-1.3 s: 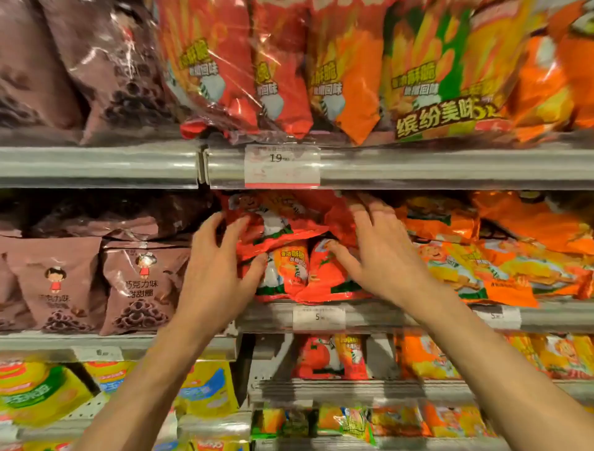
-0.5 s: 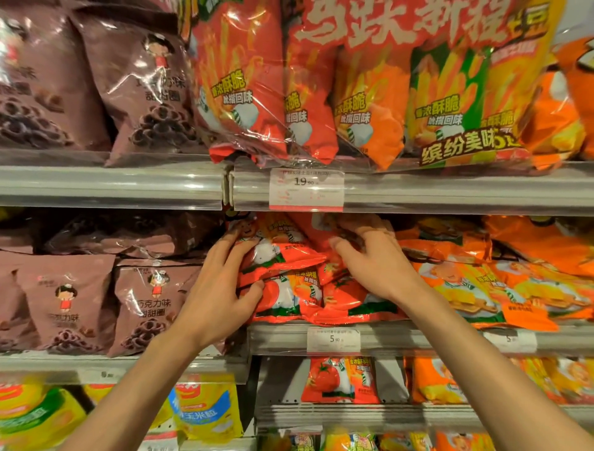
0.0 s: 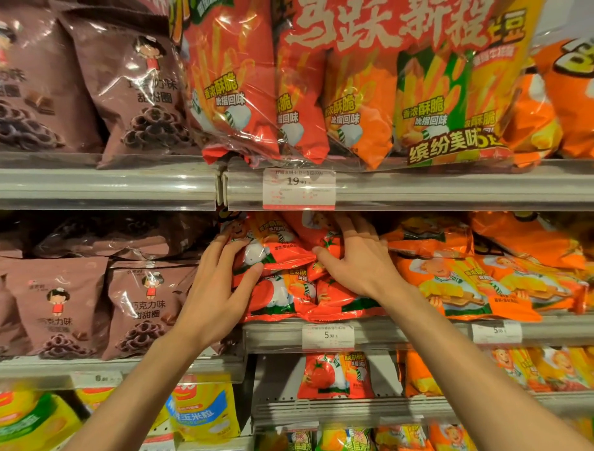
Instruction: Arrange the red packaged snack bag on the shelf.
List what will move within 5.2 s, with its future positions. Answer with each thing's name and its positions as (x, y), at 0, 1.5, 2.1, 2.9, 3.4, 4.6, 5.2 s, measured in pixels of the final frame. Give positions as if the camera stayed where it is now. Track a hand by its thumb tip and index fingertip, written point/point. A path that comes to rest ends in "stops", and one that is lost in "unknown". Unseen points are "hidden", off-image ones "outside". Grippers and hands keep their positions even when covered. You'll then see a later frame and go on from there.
red tomato snack bag: (271, 244) (264, 260) (263, 284) (217, 286) (214, 285) (189, 284) (189, 287)
red tomato snack bag: (320, 232) (379, 250) (369, 250) (378, 245) (401, 252) (388, 249) (388, 249)
red tomato snack bag: (278, 294) (278, 294) (278, 294) (278, 294) (278, 294) (250, 254) (260, 244)
red tomato snack bag: (345, 298) (345, 298) (345, 298) (314, 309) (318, 307) (269, 320) (269, 320)
left hand: (258, 266)/(250, 242) (245, 257)/(220, 230) (236, 253)/(213, 220) (184, 265)/(170, 226) (180, 265)/(164, 226) (145, 261)/(126, 219) (152, 262)/(133, 219)
right hand: (315, 246)/(337, 222) (281, 240)/(301, 227) (277, 244)/(292, 234) (312, 257)/(311, 244) (317, 256)/(337, 242) (251, 245)/(292, 219) (261, 241)/(301, 226)

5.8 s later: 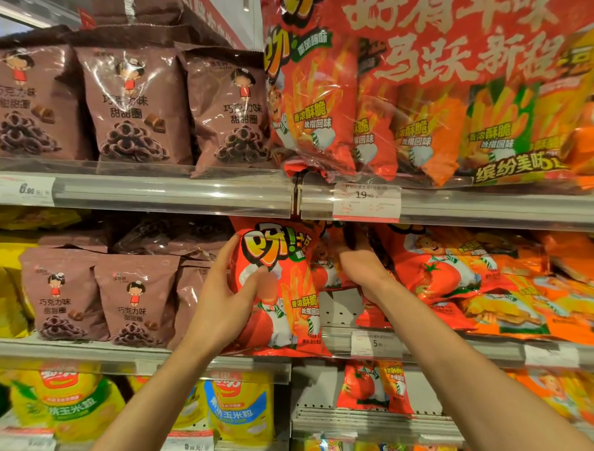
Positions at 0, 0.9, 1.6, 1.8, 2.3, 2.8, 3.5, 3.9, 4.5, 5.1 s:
red tomato snack bag: (277, 288) (320, 272) stops
red tomato snack bag: (436, 265) (436, 265) (436, 265) (436, 265) (436, 265) (436, 265) (434, 269) (428, 292) (351, 299) (330, 298)
red tomato snack bag: (432, 312) (432, 312) (432, 312) (432, 312) (432, 312) (432, 312) (432, 312) (432, 312) (432, 312) (463, 295)
left hand: (261, 268)/(246, 231) (306, 256)/(287, 231) (308, 279)/(297, 254) (306, 310)/(305, 291) (389, 329)/(387, 320) (433, 292)/(426, 278) (454, 268)/(402, 243) (427, 266)/(379, 249) (358, 276)/(333, 251) (329, 277)/(305, 253)
right hand: (334, 240)/(347, 233) (343, 246)/(344, 229) (360, 264)/(360, 251) (396, 313)/(390, 300) (515, 351)/(501, 338) (565, 306)/(554, 302) (514, 261)/(503, 268) (474, 261)/(464, 261) (418, 256)/(414, 257) (378, 277)/(412, 256)

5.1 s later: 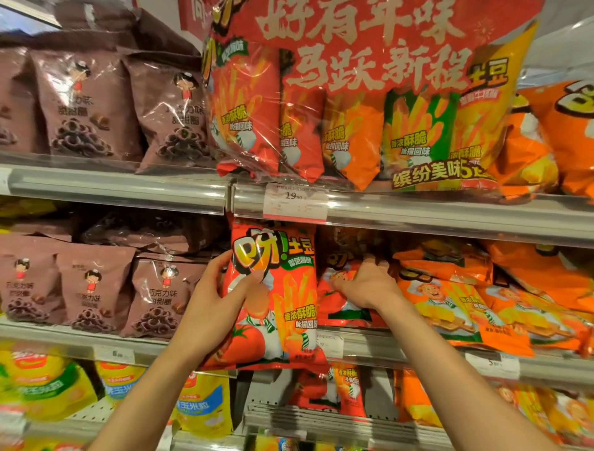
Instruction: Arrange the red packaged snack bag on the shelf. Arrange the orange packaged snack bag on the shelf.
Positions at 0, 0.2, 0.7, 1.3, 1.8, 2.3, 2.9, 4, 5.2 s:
red tomato snack bag: (272, 296) (268, 297) (271, 297) (277, 298) (285, 297) (337, 292) (345, 277) (354, 275) (354, 275)
red tomato snack bag: (348, 293) (348, 287) (338, 267) (343, 262) (347, 261) hidden hidden hidden hidden
left hand: (258, 274)/(244, 250) (253, 272)/(238, 249) (258, 272)/(242, 249) (264, 273)/(248, 252) (272, 275)/(255, 250) (332, 262)/(300, 244) (295, 290)/(280, 261) (319, 355)/(318, 329) (449, 283)/(426, 258)
right hand: (327, 278)/(367, 260) (341, 273)/(375, 258) (349, 261)/(369, 251) (353, 259)/(368, 251) (351, 259)/(365, 254) (350, 262)/(357, 258) (345, 261)/(372, 244) (405, 376)/(400, 359) (529, 293)/(521, 282)

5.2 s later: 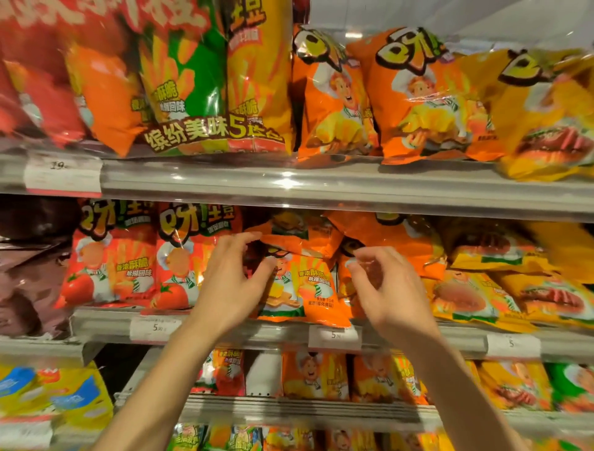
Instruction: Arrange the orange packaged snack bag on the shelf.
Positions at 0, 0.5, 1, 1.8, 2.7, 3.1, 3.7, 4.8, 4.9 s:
orange snack bag: (297, 234) (302, 234) (302, 237) (303, 237) (299, 252) (302, 270) (228, 291) (183, 291) (183, 291)
orange snack bag: (394, 237) (379, 235) (375, 245) (394, 243) (413, 248) stops
orange snack bag: (297, 288) (297, 288) (297, 288) (297, 288) (297, 288) (297, 288) hidden (282, 252) (287, 248)
left hand: (277, 258)/(262, 233) (290, 236)/(267, 221) (291, 239)/(269, 237) (291, 240)/(269, 221) (279, 252)/(269, 235) (267, 244)/(257, 233) (215, 249)/(199, 233) (159, 253)/(146, 234) (159, 254)/(146, 233)
right hand: (353, 263)/(354, 253) (399, 263)/(421, 257) (368, 254)/(397, 234) (373, 245)/(421, 239) (343, 234)/(356, 229) (328, 240)/(350, 234) (252, 267)/(266, 245) (290, 233)/(312, 225) (298, 232)/(316, 225)

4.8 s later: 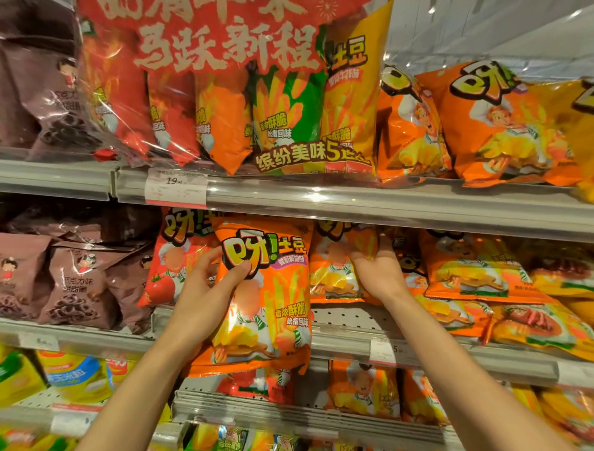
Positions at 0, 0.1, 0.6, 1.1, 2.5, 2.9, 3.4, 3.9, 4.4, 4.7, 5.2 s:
orange snack bag: (260, 296) (260, 296) (263, 296) (267, 296) (344, 269) (349, 265) stops
orange snack bag: (473, 267) (473, 267) (473, 267) (473, 267) (473, 267) (473, 267) (473, 267) (473, 267) (475, 264) (469, 269) (457, 293)
left hand: (245, 260)/(228, 242) (246, 260)/(229, 241) (252, 262)/(231, 244) (256, 264)/(239, 244) (287, 284)/(280, 258) (288, 294)/(285, 271) (321, 339)/(324, 320) (449, 322)/(429, 307) (470, 265)/(428, 243) (477, 269)/(437, 247) (455, 280)/(425, 256)
right hand: (351, 247)/(369, 240) (358, 247)/(373, 240) (330, 275)/(357, 292) (337, 257)/(360, 266) (322, 273)/(347, 255) (333, 286)/(354, 257) (432, 358)/(429, 344) (553, 345)/(539, 337) (540, 295)/(543, 278) (535, 287)/(530, 277) (496, 265)/(500, 255)

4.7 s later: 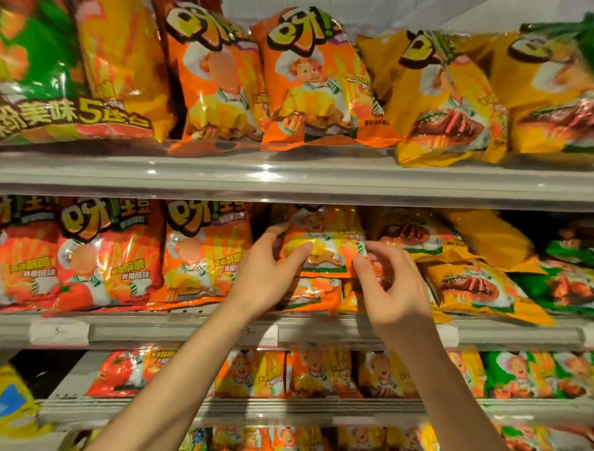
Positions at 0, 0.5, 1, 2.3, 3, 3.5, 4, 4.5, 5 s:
orange snack bag: (323, 242) (307, 268) (254, 276) (188, 275) (195, 274) (227, 270) (288, 260) (284, 257) (281, 257)
orange snack bag: (311, 293) hidden hidden (277, 244) (282, 239) (289, 245) hidden hidden hidden
left hand: (313, 242)/(291, 221) (274, 255)/(264, 232) (232, 242)/(231, 238) (163, 246)/(156, 234) (167, 250)/(168, 234) (206, 246)/(194, 231) (203, 252)/(187, 229) (219, 271)/(194, 229) (217, 277)/(190, 232)
right hand: (358, 256)/(365, 246) (325, 237)/(352, 226) (274, 253)/(294, 231) (281, 228)/(301, 235) (275, 228)/(316, 217) (287, 228)/(290, 236) (293, 224)/(309, 226) (252, 254)/(296, 218) (252, 265)/(287, 230)

